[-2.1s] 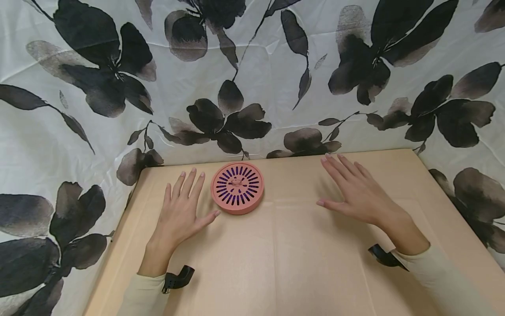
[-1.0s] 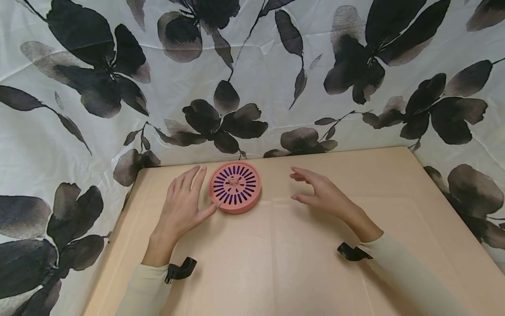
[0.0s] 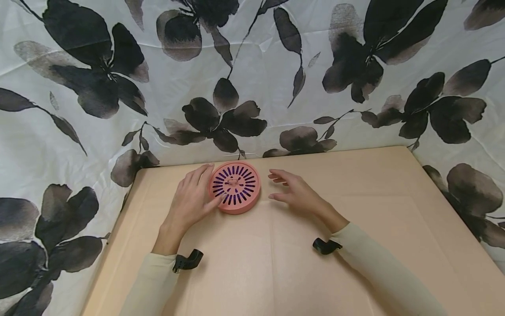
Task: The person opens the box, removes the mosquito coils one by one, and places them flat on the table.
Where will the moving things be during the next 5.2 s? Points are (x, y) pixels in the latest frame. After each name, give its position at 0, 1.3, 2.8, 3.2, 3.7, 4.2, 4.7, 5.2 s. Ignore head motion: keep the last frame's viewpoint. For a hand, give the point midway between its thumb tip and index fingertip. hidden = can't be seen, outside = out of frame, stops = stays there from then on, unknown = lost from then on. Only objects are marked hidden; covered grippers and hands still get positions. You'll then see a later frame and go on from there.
left hand: (215, 182) (221, 179) (228, 182) (229, 181) (228, 182) (227, 182) (225, 179) (218, 176)
right hand: (268, 184) (254, 185) stops

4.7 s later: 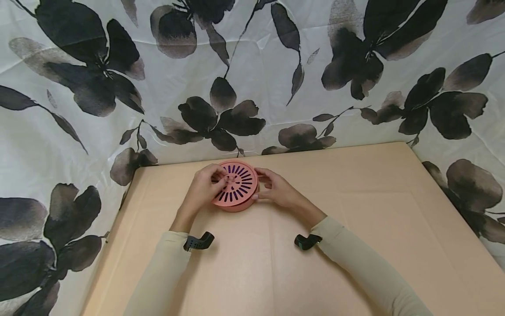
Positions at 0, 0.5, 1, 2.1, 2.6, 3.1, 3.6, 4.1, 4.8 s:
pink round slotted lid: (234, 183) (227, 182) (215, 182) (193, 185) (184, 188) (181, 190) (180, 192) (179, 197) (175, 202)
left hand: (225, 178) (217, 175) (206, 176) (181, 179) (171, 183) (169, 184) (169, 187) (168, 192) (168, 196)

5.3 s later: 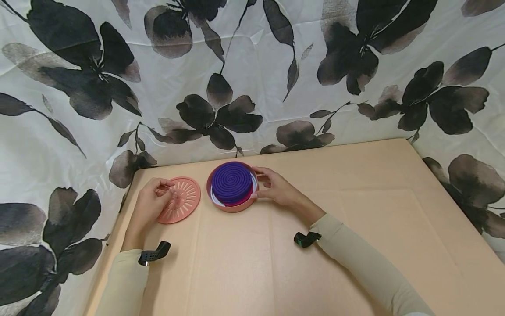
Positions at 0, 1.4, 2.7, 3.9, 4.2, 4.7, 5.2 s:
left hand: (169, 189) (210, 182) (216, 187) stops
right hand: (249, 182) (251, 178) (250, 180) (250, 179) (249, 174) (240, 174) (230, 179)

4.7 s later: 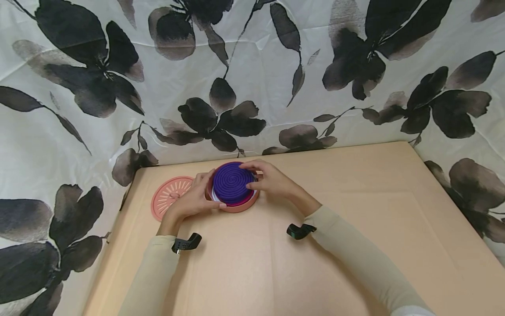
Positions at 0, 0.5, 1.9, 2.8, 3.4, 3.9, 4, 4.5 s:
right hand: (242, 178) (231, 182) (234, 181) (238, 181) (240, 184) (238, 186) (236, 187) (240, 181)

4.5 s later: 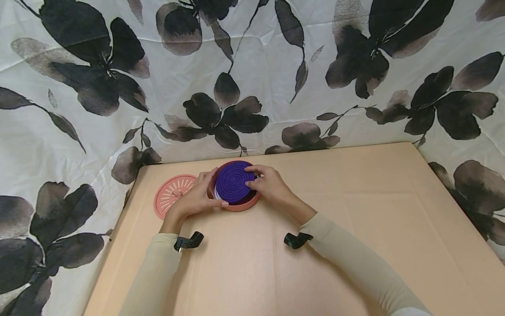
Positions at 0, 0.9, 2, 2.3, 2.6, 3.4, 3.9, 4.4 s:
purple mosquito coil: (235, 180) (245, 173) (266, 169) (272, 167) (277, 167) (288, 170) stops
right hand: (243, 177) (255, 167) (278, 162) (283, 160) (289, 160) (299, 161) stops

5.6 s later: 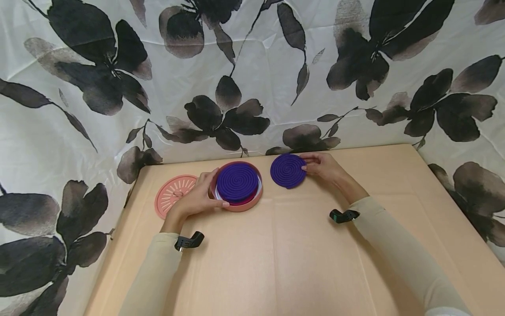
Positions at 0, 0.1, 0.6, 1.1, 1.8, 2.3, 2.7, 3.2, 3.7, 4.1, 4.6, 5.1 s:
right hand: (301, 163) (302, 164) (301, 163) (290, 164) (270, 165) (259, 164) (251, 169) (244, 178) (238, 184) (237, 183) (240, 178) (246, 175)

